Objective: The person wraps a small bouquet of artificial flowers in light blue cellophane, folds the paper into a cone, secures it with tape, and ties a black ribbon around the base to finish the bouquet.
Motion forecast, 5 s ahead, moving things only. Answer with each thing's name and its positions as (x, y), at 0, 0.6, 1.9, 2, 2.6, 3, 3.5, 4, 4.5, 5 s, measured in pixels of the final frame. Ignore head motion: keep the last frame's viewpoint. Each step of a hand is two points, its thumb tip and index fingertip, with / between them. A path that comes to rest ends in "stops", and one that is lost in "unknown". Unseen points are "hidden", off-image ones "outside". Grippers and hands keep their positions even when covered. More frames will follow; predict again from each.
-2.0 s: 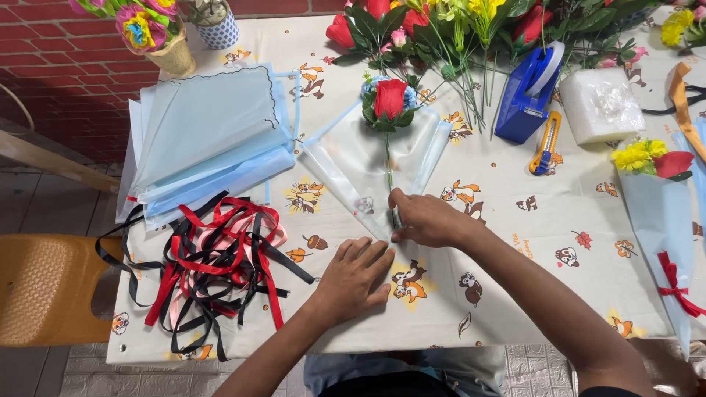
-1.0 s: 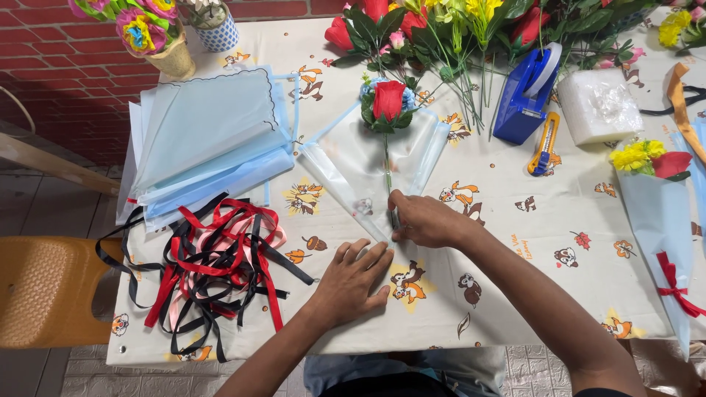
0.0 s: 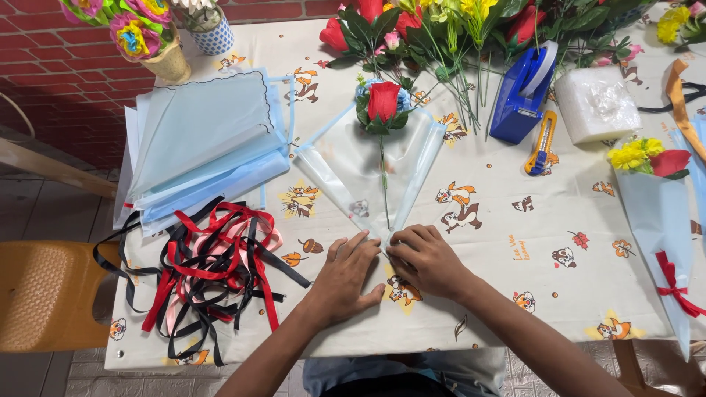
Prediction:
left hand: (383, 287)/(381, 251) (344, 191)/(334, 178) (346, 193)/(323, 164) (345, 193)/(323, 164) (341, 193)/(321, 164) (340, 193)/(321, 164) (340, 193)/(321, 164) (343, 193)/(321, 162) (340, 197)/(309, 150) (335, 195)/(303, 150)
right hand: (392, 261)/(389, 253) (390, 267)/(395, 260) (407, 248)/(403, 238) (429, 221)/(428, 219) (523, 107)/(523, 109) (531, 105)/(536, 106) (523, 121)/(522, 126) (446, 155)/(443, 145) (331, 162)/(319, 153) (322, 167)/(316, 152)

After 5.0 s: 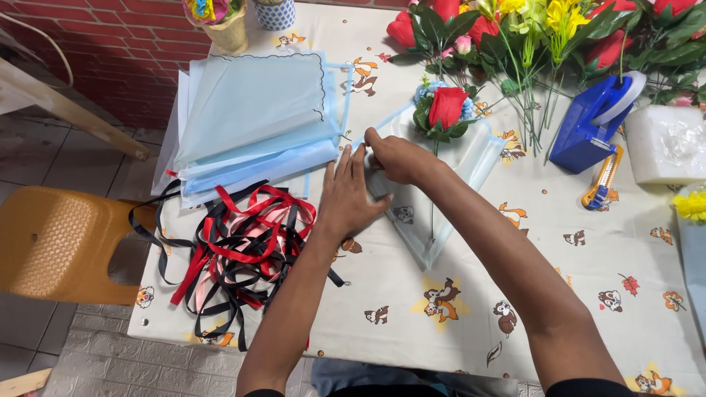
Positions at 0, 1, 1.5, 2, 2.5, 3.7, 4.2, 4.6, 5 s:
light blue cellophane wrapping sheet: (430, 190) (429, 192) (429, 193) (428, 182) (430, 172) (424, 165) stops
left hand: (392, 199)/(365, 148) (392, 203)/(365, 149) (390, 203)/(370, 151) (404, 191)/(402, 169) (485, 228)/(463, 188) (454, 194)/(456, 175) (470, 163)/(456, 128) (460, 164)/(448, 146) (445, 160)/(442, 146)
right hand: (377, 167)/(374, 151) (383, 165)/(380, 141) (383, 159)/(384, 144) (513, 161)/(503, 149) (507, 170)/(484, 151) (469, 110)/(470, 105) (466, 109)/(464, 102) (459, 105)/(458, 99) (465, 179)/(473, 175)

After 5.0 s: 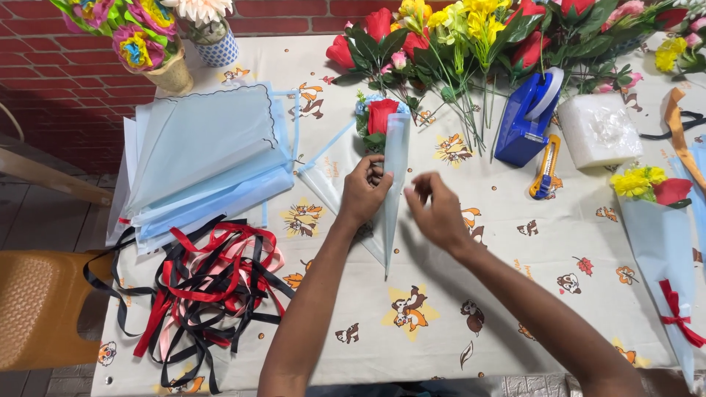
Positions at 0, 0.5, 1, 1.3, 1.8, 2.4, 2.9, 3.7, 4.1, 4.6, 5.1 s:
left hand: (389, 174)/(385, 161) (393, 177)/(386, 163) (396, 175)/(387, 163) (396, 177)/(387, 163) (398, 177)/(386, 159) (407, 210)/(407, 208) (400, 268)/(396, 259) (393, 264)/(388, 247) (391, 265)/(384, 246) (389, 267)/(384, 250) (387, 267)/(386, 262)
right hand: (408, 190)/(415, 185) (391, 268)/(396, 253) (395, 270)/(396, 264) (395, 271)/(394, 271) (396, 255)/(403, 245) (398, 256)/(403, 246) (434, 206)/(432, 200) (401, 116)/(402, 119) (400, 112)/(400, 116) (386, 107)/(383, 109) (371, 110)/(376, 104)

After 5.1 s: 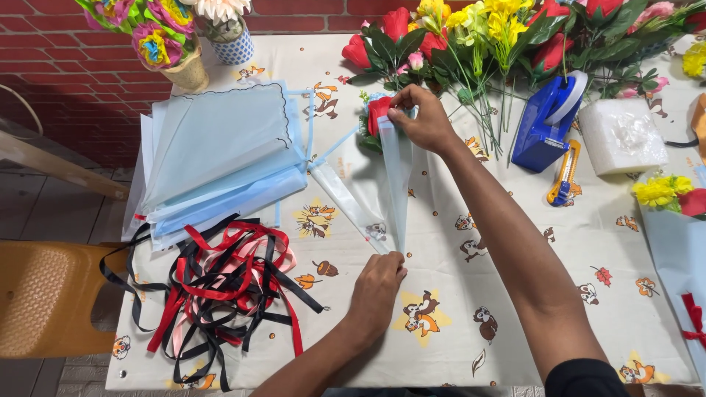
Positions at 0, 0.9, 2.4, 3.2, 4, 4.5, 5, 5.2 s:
light blue cellophane wrapping sheet: (376, 182) (376, 180) (373, 177) (379, 189) (390, 188) (395, 184) stops
left hand: (402, 271)/(401, 266) (408, 280)/(402, 252) (402, 267)/(400, 253) (404, 269)/(375, 244) (399, 271)/(386, 240) (400, 270)/(400, 238) (409, 273)/(417, 245) (406, 275)/(417, 244)
right hand: (389, 112)/(394, 107) (406, 96)/(405, 102) (418, 81)/(421, 88) (404, 256)/(402, 235) (402, 256)/(402, 230) (401, 255)/(398, 231) (410, 250)/(401, 232) (414, 243)/(401, 232)

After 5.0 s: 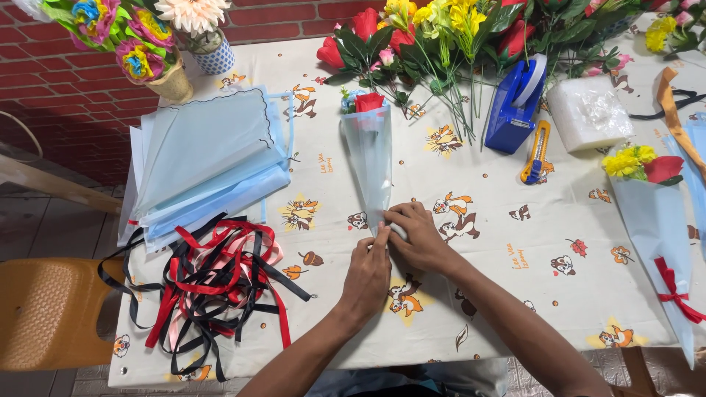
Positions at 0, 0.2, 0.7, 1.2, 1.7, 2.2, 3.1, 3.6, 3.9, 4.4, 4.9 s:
red artificial rose with small blue flowers: (367, 119) (367, 119) (367, 119) (367, 120) (367, 119) (368, 115) (367, 130) (361, 139) (354, 144) (328, 162) (348, 160)
light blue cellophane wrapping sheet: (371, 169) (371, 169) (371, 170) (371, 171) (375, 168) (380, 166) (376, 183) (370, 191) (368, 197) (368, 203) (389, 200)
left hand: (385, 252)/(390, 225) (381, 254)/(389, 223) (389, 252)/(385, 229) (384, 250)/(368, 224) (385, 241)/(361, 216) (392, 205)/(376, 193) (380, 207)/(375, 212) (394, 207)/(374, 193) (381, 201)/(360, 187) (373, 197)/(342, 180) (342, 179)/(343, 168)
right hand: (387, 232)/(378, 216) (390, 225)/(377, 216) (383, 223)/(380, 212) (384, 223)/(391, 200) (388, 223)/(396, 196) (398, 218)/(406, 192) (394, 244)/(403, 215) (391, 257)/(397, 222) (394, 263)/(393, 229) (417, 251)/(409, 228) (445, 235)/(435, 215)

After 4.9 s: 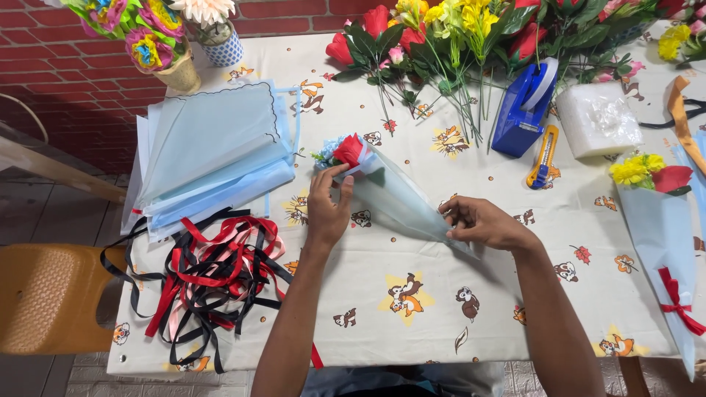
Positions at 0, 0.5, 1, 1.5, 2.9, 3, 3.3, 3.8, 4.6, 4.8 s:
left hand: (348, 177)/(349, 165) (356, 148)/(371, 168) (344, 149)/(351, 175) (351, 172)/(360, 165) (356, 166)/(352, 174) (360, 157)/(353, 173) (353, 166)/(350, 172) (347, 174)/(354, 168) (344, 167)/(350, 161) (341, 168)/(347, 164)

